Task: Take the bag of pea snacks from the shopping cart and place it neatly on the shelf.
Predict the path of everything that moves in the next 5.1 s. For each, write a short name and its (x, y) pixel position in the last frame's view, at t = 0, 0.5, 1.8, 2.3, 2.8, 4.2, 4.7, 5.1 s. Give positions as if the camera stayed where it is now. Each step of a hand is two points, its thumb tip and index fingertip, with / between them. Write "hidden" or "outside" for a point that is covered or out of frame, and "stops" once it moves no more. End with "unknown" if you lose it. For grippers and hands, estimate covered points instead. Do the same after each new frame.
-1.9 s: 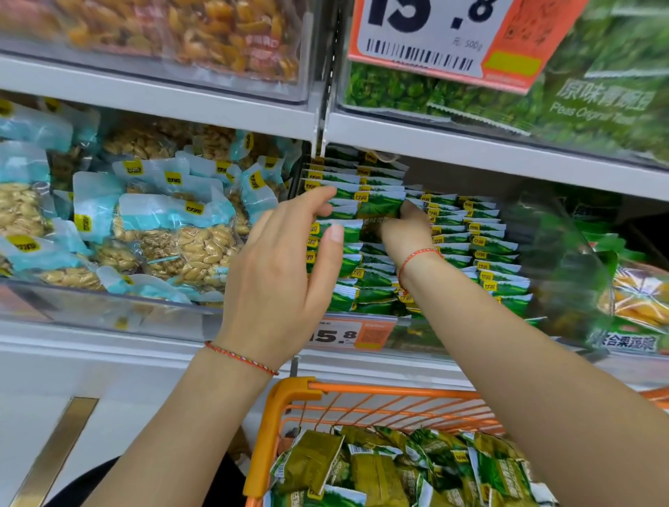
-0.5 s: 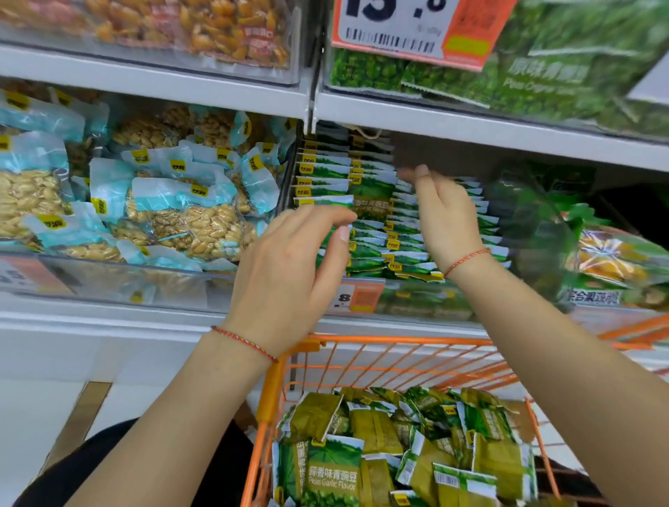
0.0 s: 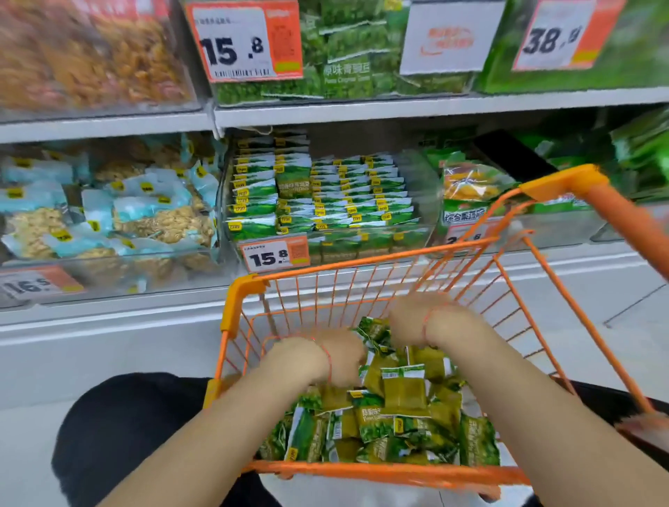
green pea snack packet: hidden (456, 377) (393, 324) (363, 292) (372, 306) (474, 302) (465, 308) (410, 277)
green pea snack packet: hidden hidden (474, 314) (425, 317) (411, 327) hidden hidden hidden
green pea snack packet: hidden hidden (452, 411) (452, 411) hidden (447, 413) (386, 312) (370, 258)
left hand: (333, 365)/(314, 380) (461, 381)/(443, 367) (391, 318)/(372, 317) (367, 307)/(366, 294) (367, 311)/(363, 289) (432, 441)/(413, 422) (374, 300)/(374, 295) (363, 269)/(349, 250)
right hand: (405, 327)/(416, 336) (464, 329)/(462, 309) (478, 306)/(487, 296) (428, 308)/(427, 302) (428, 303)/(412, 302) (479, 287)/(476, 288) (469, 293)/(464, 290) (409, 266)/(421, 265)

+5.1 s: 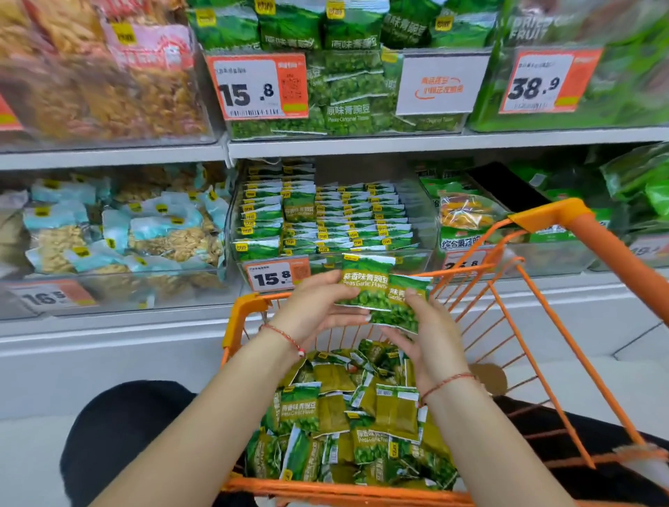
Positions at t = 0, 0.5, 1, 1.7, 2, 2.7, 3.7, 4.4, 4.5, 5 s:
green pea snack packet: (366, 281) (338, 248) (324, 221) (289, 215) (300, 213) (303, 212) (296, 226) stops
left hand: (359, 292)/(348, 273) (338, 264)/(323, 284) (262, 211)/(271, 197) (185, 207)/(197, 196) (188, 210)/(200, 199) (201, 217)/(214, 209) (218, 219)/(234, 215) (297, 337)/(295, 353) (289, 388)/(274, 397) (265, 475)/(279, 431)
right hand: (404, 290)/(417, 290) (331, 235)/(372, 227) (316, 214)/(344, 204) (300, 198)/(288, 203) (311, 197)/(303, 200) (291, 216)/(314, 197) (294, 227)/(314, 231) (311, 292)/(317, 300) (345, 331)/(360, 336) (337, 423)/(328, 394)

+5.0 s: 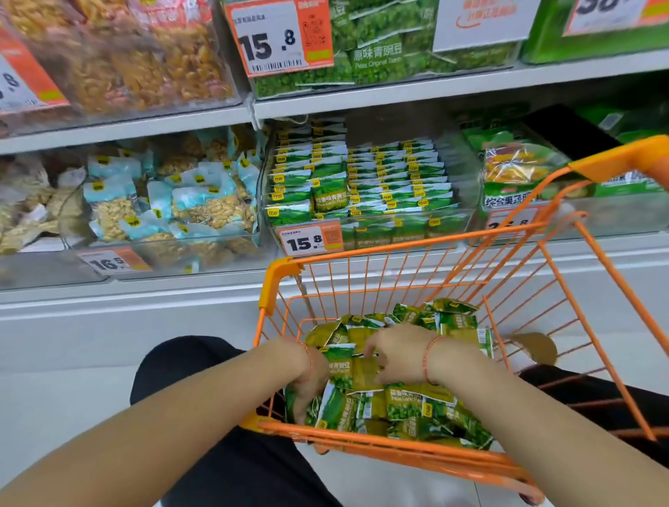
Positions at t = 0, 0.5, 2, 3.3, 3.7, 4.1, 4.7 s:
green pea snack packet: (338, 365) (315, 385) (381, 265) (367, 212) (342, 203) (343, 211) (332, 207)
green pea snack packet: (337, 408) (344, 399) (423, 254) (371, 182) (332, 177) (330, 184) (322, 180)
left hand: (303, 423)/(316, 387) (314, 389)/(315, 370) (392, 273)/(382, 254) (287, 174)/(301, 167) (242, 178)/(253, 168) (234, 176)/(241, 163) (293, 206)/(286, 213)
right hand: (370, 381)/(361, 355) (349, 391)/(349, 386) (388, 265)/(403, 241) (348, 202)/(383, 171) (326, 203)/(333, 171) (328, 207)/(351, 168) (330, 199)/(336, 190)

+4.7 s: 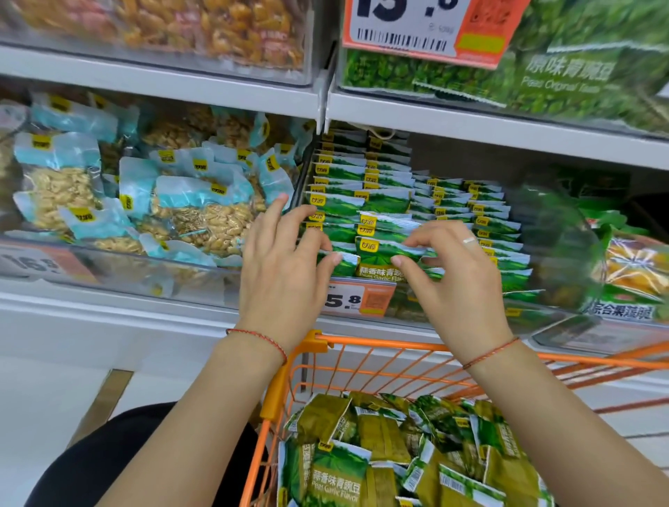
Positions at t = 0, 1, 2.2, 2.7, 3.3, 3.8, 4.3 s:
left hand: (336, 251)/(321, 255) (335, 252)/(325, 249) (334, 252)/(326, 249) (333, 253)/(327, 248) (332, 255)/(326, 250) (367, 248)/(361, 238) (367, 256)/(368, 241)
right hand: (393, 256)/(405, 245) (390, 229)/(386, 221) (405, 207)/(406, 217) (403, 200)/(405, 207) (447, 196)/(431, 216) (434, 240)/(419, 226) (381, 254)/(381, 221)

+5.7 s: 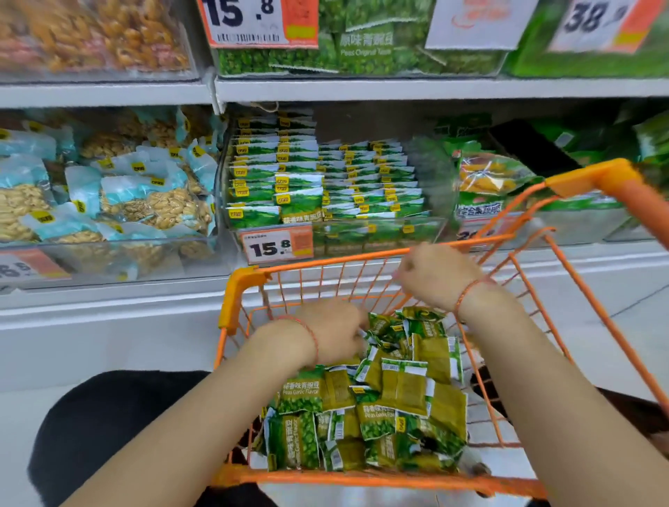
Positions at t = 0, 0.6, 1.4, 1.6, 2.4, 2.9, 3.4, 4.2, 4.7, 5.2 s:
green pea snack packet: (403, 386) (395, 384) (383, 278) (360, 284) (355, 280) (405, 276) (483, 256) (458, 261) (417, 274) hidden
green pea snack packet: (435, 359) (431, 354) (407, 292) (402, 294) (396, 289) hidden hidden hidden hidden hidden
green pea snack packet: (446, 410) (446, 410) (446, 410) (446, 410) (446, 410) (446, 410) (452, 412) (366, 287) (376, 267) (435, 253)
left hand: (362, 335)/(361, 328) (403, 391)/(390, 356) (384, 293)/(375, 299) (371, 288)/(346, 266) (352, 283)/(337, 245) (401, 283)/(369, 235) (441, 415)/(438, 372) (368, 289)/(373, 273) (366, 275)/(374, 225) (454, 283)/(414, 232)
right hand: (398, 267)/(401, 282) (433, 353)/(433, 348) (403, 298)/(388, 274) (403, 299)/(384, 277) (390, 271)/(376, 273) (389, 277)/(377, 272) (479, 236)/(481, 247) (455, 244)/(450, 245) (410, 270)/(416, 259) (437, 252)/(425, 255)

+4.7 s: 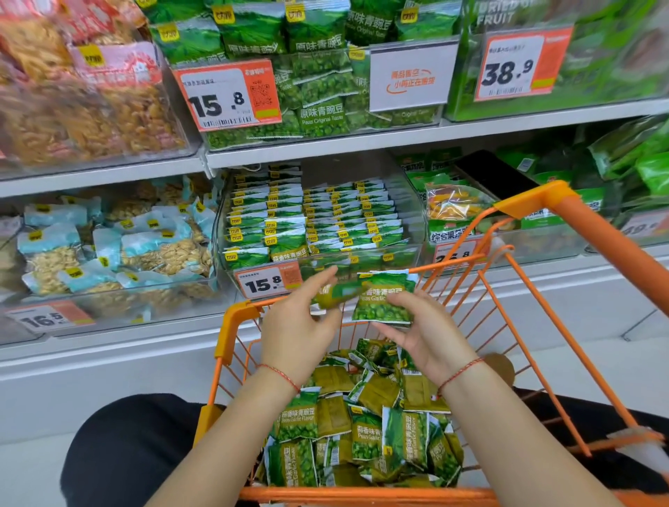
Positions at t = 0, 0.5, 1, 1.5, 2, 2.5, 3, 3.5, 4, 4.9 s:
green pea snack packet: (339, 294) (389, 277) (374, 275) (335, 194) (321, 174) (316, 177) (315, 178) (314, 186) stops
left hand: (339, 301)/(340, 258) (409, 302)/(379, 260) (363, 269)/(369, 265) (298, 212)/(295, 204) (293, 213)/(285, 212) (291, 211)/(284, 210) (292, 212)/(285, 212) (292, 213)/(285, 211) (294, 362)/(283, 380) (366, 436)/(360, 405)
right hand: (379, 294)/(391, 284) (400, 276)/(390, 280) (372, 273)/(370, 267) (331, 195)/(341, 193) (310, 172)/(328, 167) (318, 182)/(329, 174) (314, 178)/(330, 170) (325, 187)/(342, 177) (349, 287)/(364, 298) (403, 411)/(408, 406)

